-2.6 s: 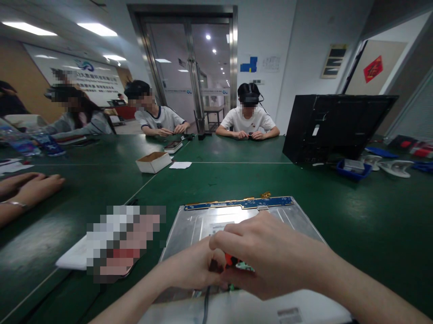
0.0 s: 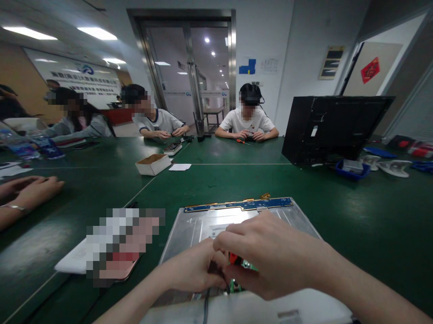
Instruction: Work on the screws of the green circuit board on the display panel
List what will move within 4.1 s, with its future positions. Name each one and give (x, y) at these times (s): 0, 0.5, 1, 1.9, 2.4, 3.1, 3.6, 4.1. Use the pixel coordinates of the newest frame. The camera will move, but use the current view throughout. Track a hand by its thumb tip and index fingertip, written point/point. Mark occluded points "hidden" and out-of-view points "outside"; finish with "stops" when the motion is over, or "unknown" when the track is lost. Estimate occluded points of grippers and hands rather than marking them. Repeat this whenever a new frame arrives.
right hand: (233, 271)/(232, 266) (238, 278)/(230, 268) (235, 281)/(230, 268) (233, 271)/(221, 257) (235, 280)/(229, 265) (239, 279)/(229, 267) (237, 283)/(232, 267) (235, 278)/(231, 265)

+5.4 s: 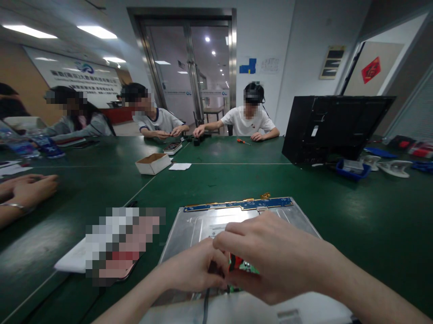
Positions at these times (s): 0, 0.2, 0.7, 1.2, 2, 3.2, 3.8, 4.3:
right hand: (231, 280)/(230, 265) (238, 283)/(227, 271) (234, 289)/(229, 274) (225, 278)/(229, 267) (235, 284)/(229, 272) (232, 277)/(228, 267) (240, 284)/(226, 272) (230, 281)/(228, 266)

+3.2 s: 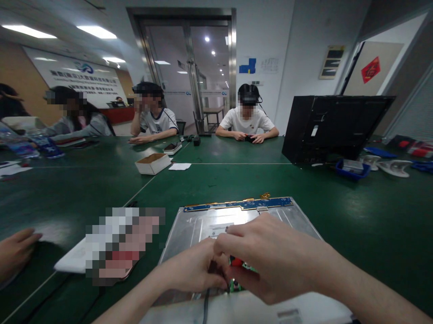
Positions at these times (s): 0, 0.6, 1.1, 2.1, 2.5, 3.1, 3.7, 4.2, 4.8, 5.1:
right hand: (232, 277)/(228, 267) (240, 284)/(226, 272) (230, 280)/(228, 265) (238, 281)/(230, 269) (243, 277)/(227, 270) (243, 277)/(229, 269) (229, 273)/(234, 267) (227, 291)/(236, 268) (232, 285)/(229, 265) (236, 276)/(225, 262)

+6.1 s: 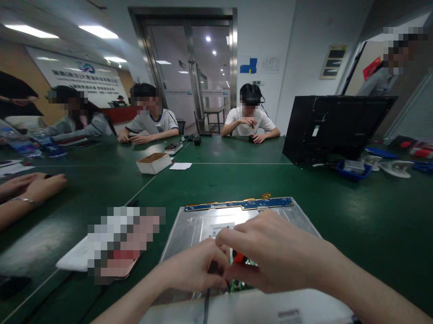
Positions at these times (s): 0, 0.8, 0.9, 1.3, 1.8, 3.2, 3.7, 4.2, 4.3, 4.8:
right hand: (231, 273)/(229, 258) (230, 273)/(232, 262) (231, 274)/(232, 263) (240, 278)/(230, 266) (232, 282)/(232, 271) (234, 281)/(231, 260) (234, 272)/(231, 262) (225, 277)/(233, 265) (228, 271)/(233, 265) (237, 278)/(225, 268)

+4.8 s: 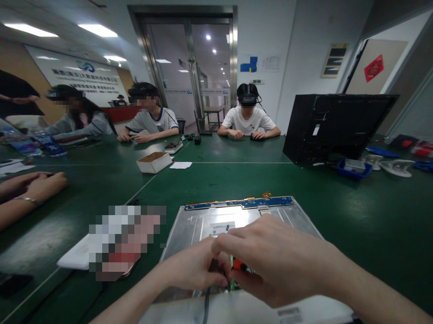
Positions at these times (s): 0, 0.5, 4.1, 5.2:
right hand: (236, 277)/(224, 268) (222, 283)/(228, 268) (223, 281)/(235, 266) (225, 272)/(230, 266)

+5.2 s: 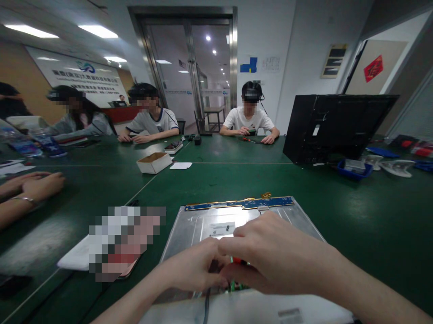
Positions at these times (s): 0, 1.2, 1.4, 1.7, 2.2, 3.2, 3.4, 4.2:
right hand: (225, 272)/(230, 266) (224, 276)/(230, 266) (230, 270)/(229, 266) (233, 277)/(230, 272) (223, 285)/(228, 271) (222, 288)/(227, 270) (229, 272)/(229, 268) (229, 274)/(231, 269)

